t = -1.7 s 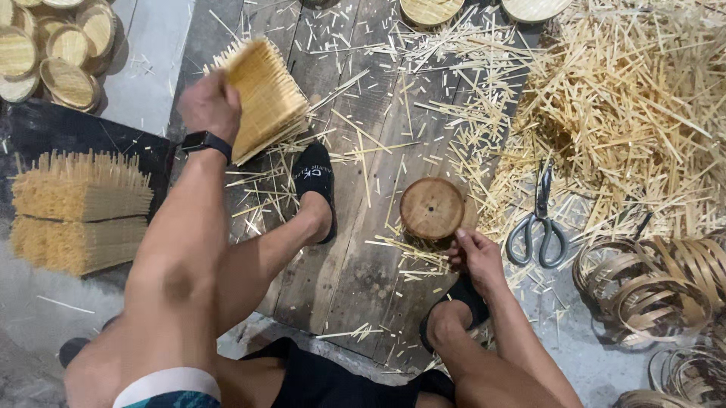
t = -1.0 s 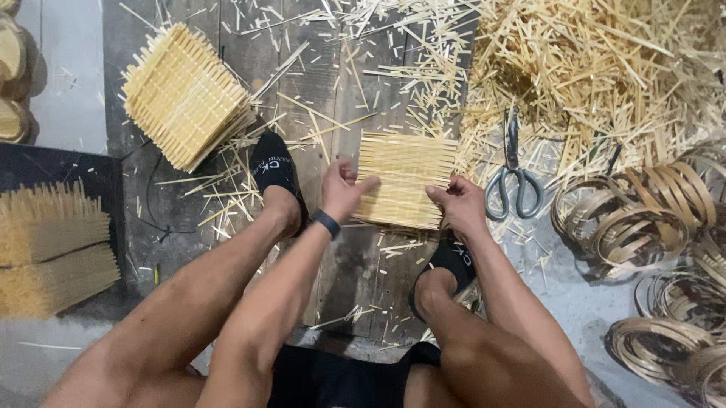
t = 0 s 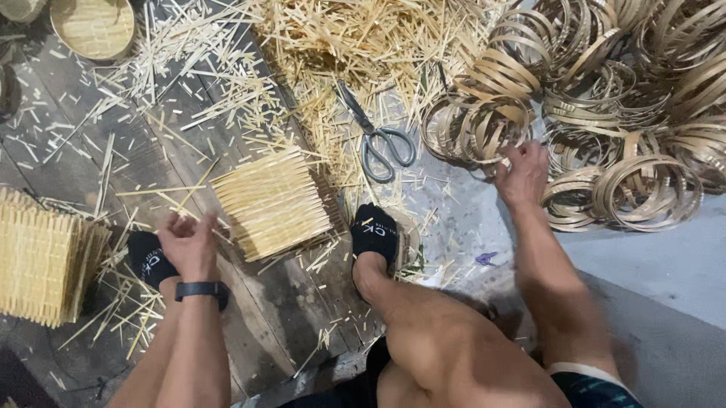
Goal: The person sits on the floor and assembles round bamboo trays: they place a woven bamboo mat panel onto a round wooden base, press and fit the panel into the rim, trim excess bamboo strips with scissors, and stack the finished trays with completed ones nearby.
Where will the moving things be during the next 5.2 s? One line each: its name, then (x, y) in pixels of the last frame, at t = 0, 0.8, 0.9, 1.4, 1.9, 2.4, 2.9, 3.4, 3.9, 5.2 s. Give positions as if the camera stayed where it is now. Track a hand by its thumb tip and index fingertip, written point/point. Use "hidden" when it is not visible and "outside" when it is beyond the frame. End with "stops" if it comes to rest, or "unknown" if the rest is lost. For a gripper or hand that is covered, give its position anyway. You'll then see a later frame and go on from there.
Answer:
thin bamboo rim ring: (499, 136) (303, 251) (291, 247) (217, 169) (265, 206) (265, 199) (268, 192) (286, 194) (284, 193) (276, 175)
left hand: (211, 214)/(178, 211) (177, 160)/(239, 207) (166, 157)/(216, 218) (137, 163)/(176, 168) (218, 165)/(218, 184) (213, 167)/(217, 190) (219, 182)/(226, 188) (250, 204)/(243, 196) (250, 203)/(243, 196) (245, 181)/(239, 180)
right hand: (501, 167)/(503, 152) (255, 211)/(250, 196) (237, 218)/(233, 203) (238, 119)/(234, 118) (264, 148)/(290, 166) (277, 139)/(301, 170) (292, 175)/(295, 161) (312, 177)/(315, 168) (308, 172)/(312, 167) (296, 150)/(301, 143)

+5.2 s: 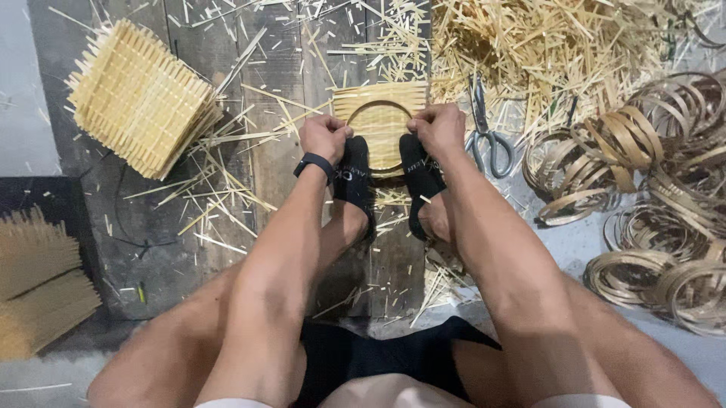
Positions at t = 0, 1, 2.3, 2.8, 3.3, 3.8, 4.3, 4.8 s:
woven bamboo mat panel: (380, 128) (390, 124) (389, 128) (371, 136) (381, 131) (375, 146) (383, 135) (386, 149)
thin bamboo rim ring: (379, 136) (385, 134) (387, 137) (371, 138) (381, 132) (375, 146) (383, 135) (386, 149)
large metal scissors: (484, 131) (484, 131) (484, 131) (484, 131) (484, 131) (477, 138) (480, 150) (461, 176)
left hand: (349, 128)/(343, 125) (388, 95)/(387, 88) (384, 91)/(376, 98) (350, 104)/(340, 106) (369, 107)/(350, 86) (363, 183)/(372, 174) (397, 160)/(393, 135) (398, 171)/(387, 139)
right hand: (411, 121)/(417, 117) (376, 155)/(373, 170) (403, 110)/(407, 124) (353, 97)/(366, 103) (449, 56)/(453, 56) (473, 167)/(489, 154) (470, 178)/(480, 165) (442, 181)/(441, 196)

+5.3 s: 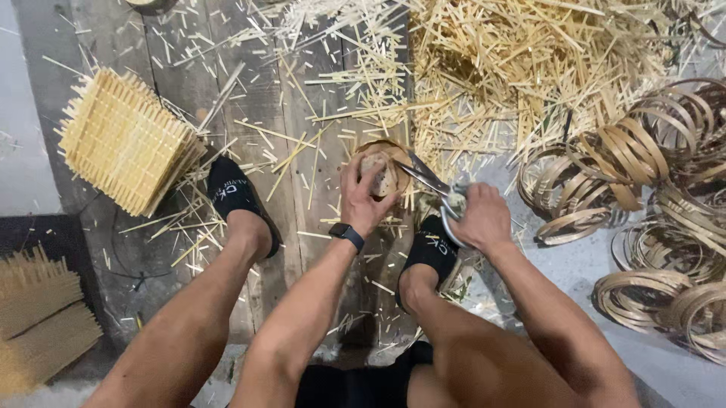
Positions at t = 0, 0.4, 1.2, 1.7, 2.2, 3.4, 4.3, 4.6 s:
large metal scissors: (440, 189) (442, 177) (442, 172) (439, 171) (437, 166) (435, 169) (456, 156) (461, 146)
left hand: (395, 194)/(381, 160) (402, 187)/(384, 162) (383, 187)/(377, 154) (384, 194)/(390, 158) (384, 192)/(372, 159) (368, 198)/(379, 164) (366, 185)/(363, 151) (361, 162)/(362, 154)
right hand: (445, 211)/(468, 193) (443, 193)/(473, 185) (449, 189)/(473, 172) (445, 193)/(470, 169) (448, 190)/(472, 165) (444, 190)/(469, 184) (458, 178)/(475, 170) (432, 178)/(448, 153)

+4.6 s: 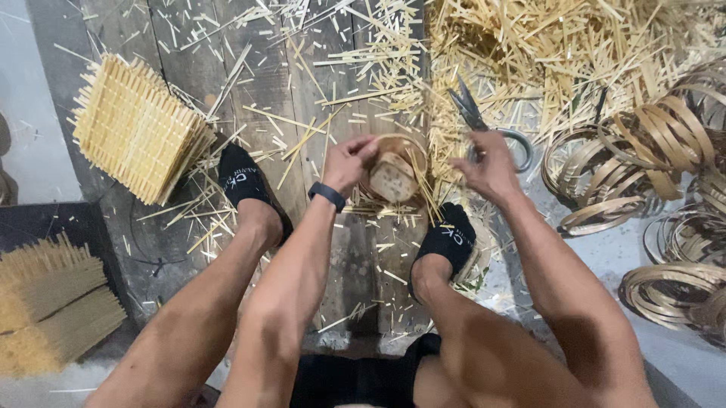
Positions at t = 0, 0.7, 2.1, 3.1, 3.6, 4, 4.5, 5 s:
woven bamboo mat panel: (394, 169) (394, 169) (392, 161) outside outside stops
woven bamboo mat panel: (137, 128) (137, 128) (137, 128) (137, 128) (137, 128) (137, 128) (123, 117) (384, 154)
round wooden mold with handle: (394, 171) (392, 166) (402, 160) (450, 169) (407, 170) (387, 150) (386, 150) hidden
thin bamboo rim ring: (394, 169) (394, 169) hidden outside outside stops
left hand: (374, 147)/(376, 139) (356, 162)/(367, 157) (390, 135)/(389, 134) (256, 3)/(265, 4) (382, 152)/(394, 151) (264, 118)/(244, 88) (116, 112)/(111, 103) (394, 208)/(396, 191)
right hand: (450, 164)/(467, 137) (426, 168)/(424, 169) (392, 164)/(396, 154) (461, 166)/(455, 164) (447, 153)/(420, 154) (412, 155)/(407, 157) (420, 164)/(414, 167) (415, 158)/(425, 156)

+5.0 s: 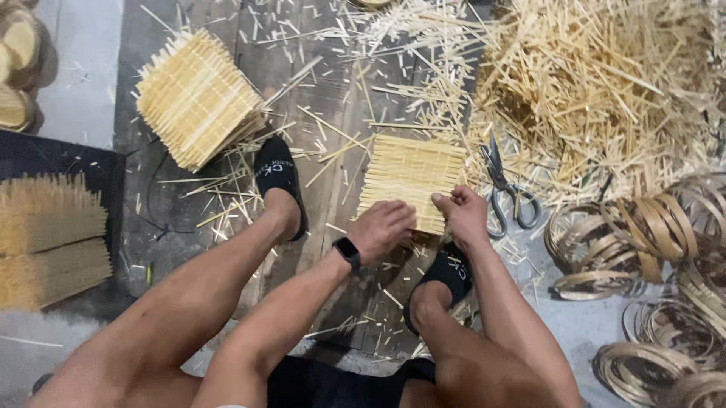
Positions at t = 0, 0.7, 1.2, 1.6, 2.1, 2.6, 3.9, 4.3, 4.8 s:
thin bamboo rim ring: hidden hidden (582, 296) (576, 297) (574, 302) (485, 258) (491, 261) (493, 232) (518, 229)
thin bamboo rim ring: hidden hidden hidden (576, 297) (574, 302) (675, 346) hidden hidden hidden
left hand: (410, 235)/(416, 219) (353, 185)/(343, 167) (316, 168)/(303, 154) (312, 164)/(301, 151) (294, 223)/(294, 213) (269, 218)/(264, 217) (475, 241)/(476, 205) (412, 204)/(403, 184) (483, 247)/(494, 227)
right hand: (435, 196)/(443, 196) (544, 227)/(551, 226) (550, 313)/(564, 304) (538, 314)/(544, 309) (538, 334)/(538, 330) (665, 393)/(664, 389) (511, 281)/(498, 283) (513, 240)/(511, 236) (504, 254)/(512, 246)

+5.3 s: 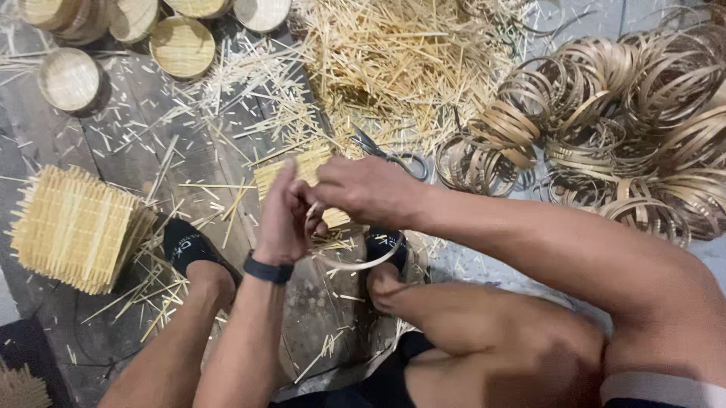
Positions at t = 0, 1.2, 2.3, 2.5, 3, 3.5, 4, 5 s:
woven bamboo mat panel: (299, 186) (299, 186) (299, 186) (299, 186) (299, 186) (299, 186) (310, 193) (309, 199)
thin bamboo rim ring: (356, 232) (303, 197) (308, 197) (307, 197) (310, 200) (309, 208) (320, 207) (318, 205)
left hand: (289, 163)/(319, 192) (271, 165)/(266, 181) (279, 204)/(271, 201) (280, 204)/(273, 201) (284, 199)/(277, 196) (282, 205)/(275, 202) (312, 172)/(312, 173) (314, 166)/(308, 168)
right hand: (336, 199)/(316, 193) (312, 154)/(334, 169) (334, 182)/(337, 176) (333, 180)/(336, 174) (331, 181)/(334, 176) (328, 186)/(332, 181) (317, 227)/(323, 240) (345, 159)/(353, 171)

